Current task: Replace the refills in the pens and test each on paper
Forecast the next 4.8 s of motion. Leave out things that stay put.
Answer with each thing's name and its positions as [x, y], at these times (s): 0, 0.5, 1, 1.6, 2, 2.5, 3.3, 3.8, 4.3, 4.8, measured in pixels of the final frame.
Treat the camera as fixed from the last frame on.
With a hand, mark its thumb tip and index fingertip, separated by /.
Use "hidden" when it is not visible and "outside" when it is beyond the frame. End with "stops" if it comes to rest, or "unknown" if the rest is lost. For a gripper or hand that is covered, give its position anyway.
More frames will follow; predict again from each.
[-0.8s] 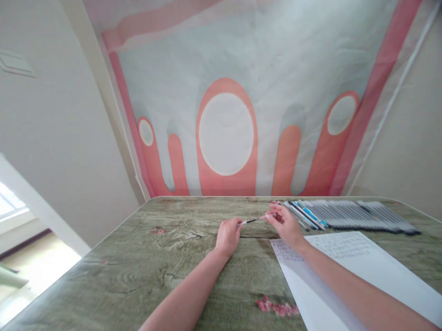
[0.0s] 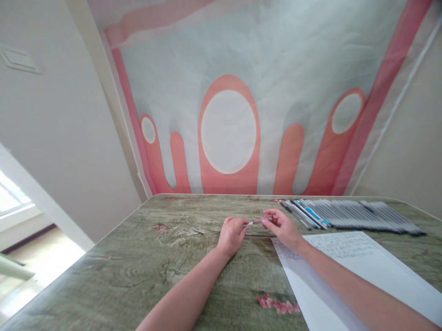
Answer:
white and pink pen: [250, 223] [249, 224] [248, 222] [250, 223] [250, 223] [250, 225] [250, 215] [251, 215] [252, 214] [322, 173]
pink pen grip section: [259, 222] [258, 222] [257, 221] [258, 223] [258, 224] [259, 225] [262, 219] [261, 220] [262, 220] [311, 186]
left hand: [248, 228]/[251, 225] [246, 228]/[249, 225] [246, 227]/[248, 224] [246, 227]/[249, 225] [246, 228]/[249, 226] [246, 228]/[249, 227] [243, 221]/[235, 208] [239, 218]/[235, 209] [241, 218]/[239, 207] [291, 273]/[299, 257]
right hand: [265, 222]/[265, 215] [263, 224]/[262, 218] [263, 224]/[263, 217] [263, 225]/[263, 223] [262, 226]/[262, 222] [262, 227]/[261, 222] [266, 220]/[264, 226] [265, 223]/[264, 229] [264, 224]/[264, 229] [309, 190]/[304, 189]

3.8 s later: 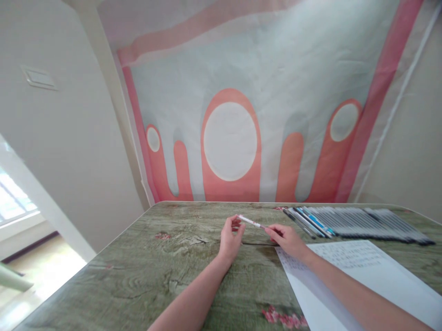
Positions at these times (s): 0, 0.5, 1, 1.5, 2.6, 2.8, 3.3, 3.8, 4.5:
white and pink pen: [254, 223] [256, 222] [323, 181] [428, 253] [430, 253] stops
pink pen grip section: [264, 228] [266, 228] [313, 194] hidden hidden hidden hidden hidden hidden
left hand: [243, 226]/[239, 217] [245, 226]/[242, 215] [297, 283]/[304, 267] [312, 306]/[319, 291] [313, 302]/[321, 291] stops
right hand: [268, 231]/[268, 237] [268, 232]/[268, 237] [311, 198]/[306, 197] [388, 247]/[387, 248] [399, 254]/[400, 259] [397, 253]/[399, 259] [398, 253]/[400, 259] [401, 255]/[403, 260] [402, 255]/[403, 259]

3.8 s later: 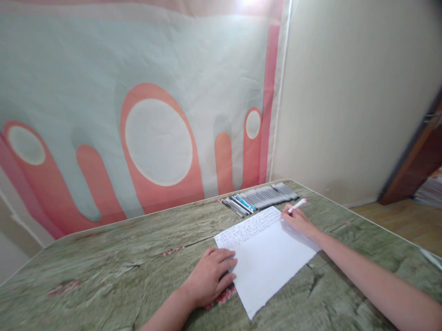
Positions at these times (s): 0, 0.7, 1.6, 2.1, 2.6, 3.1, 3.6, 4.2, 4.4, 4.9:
white and pink pen: [296, 207] [295, 207] [298, 207] [277, 239] [278, 236] [274, 218] [225, 206] [226, 205] [227, 206] [232, 209]
left hand: [235, 277]/[242, 265] [235, 277]/[242, 265] [234, 278]/[241, 265] [233, 279]/[239, 267] [233, 279]/[239, 268] [235, 284]/[240, 276] [238, 295]/[244, 287] [238, 294]/[242, 286] [238, 293]/[244, 285] [237, 291]/[243, 282]
right hand: [285, 215]/[286, 217] [285, 214]/[286, 217] [284, 211]/[284, 214] [277, 225]/[263, 217] [276, 231]/[268, 231] [278, 214]/[266, 207] [227, 207]/[223, 202] [226, 205]/[226, 203] [225, 207]/[227, 204] [251, 277]/[243, 274]

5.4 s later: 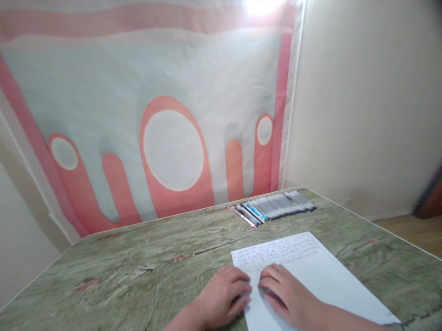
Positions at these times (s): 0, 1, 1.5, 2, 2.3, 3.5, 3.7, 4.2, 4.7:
bunch of assorted pens: [262, 210] [262, 210] [262, 210] [257, 210] [254, 212] [184, 240] [173, 245] [165, 251] [154, 254]
left hand: [248, 302]/[255, 295] [239, 313]/[246, 303] unknown
right hand: [268, 298]/[259, 294] [271, 307]/[260, 301] [253, 206]/[264, 199] [259, 204]/[268, 203] [254, 206]/[263, 203] [195, 246]/[201, 239] [181, 253]/[188, 244] [183, 256]/[185, 252] [201, 248]/[201, 247]

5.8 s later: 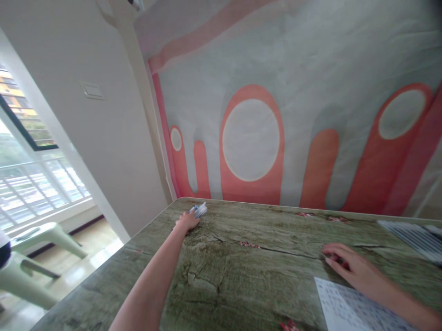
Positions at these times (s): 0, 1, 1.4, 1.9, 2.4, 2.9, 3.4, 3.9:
left hand: [199, 219]/[195, 210] [206, 215]/[202, 209] [208, 224]/[203, 212] [211, 219]/[210, 212] [213, 216]/[208, 210] [195, 214]/[188, 212] [176, 214]/[172, 214] [171, 210]/[166, 209]

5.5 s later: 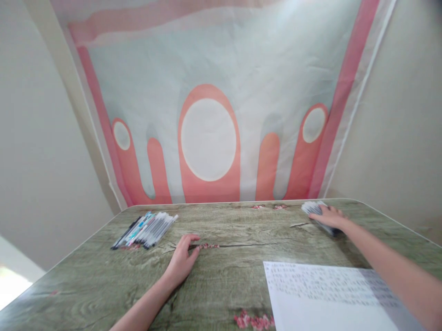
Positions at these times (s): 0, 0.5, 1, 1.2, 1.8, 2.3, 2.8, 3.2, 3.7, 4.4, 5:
bunch of gray pens: [322, 216] [316, 220] [275, 231] [244, 239] [214, 251] [151, 239] [114, 242] [134, 228] [131, 234] [131, 238] [128, 239]
left hand: [198, 248]/[200, 240] [197, 248]/[200, 240] [206, 247]/[206, 238] [231, 256]/[221, 232] [237, 256]/[234, 240] [168, 229]/[167, 226] [126, 241]/[123, 237] [147, 224]/[141, 222] [156, 222]/[141, 224] [167, 230]/[160, 222] [212, 274]/[218, 261]
right hand: [310, 213]/[320, 205] [310, 223]/[308, 213] unknown

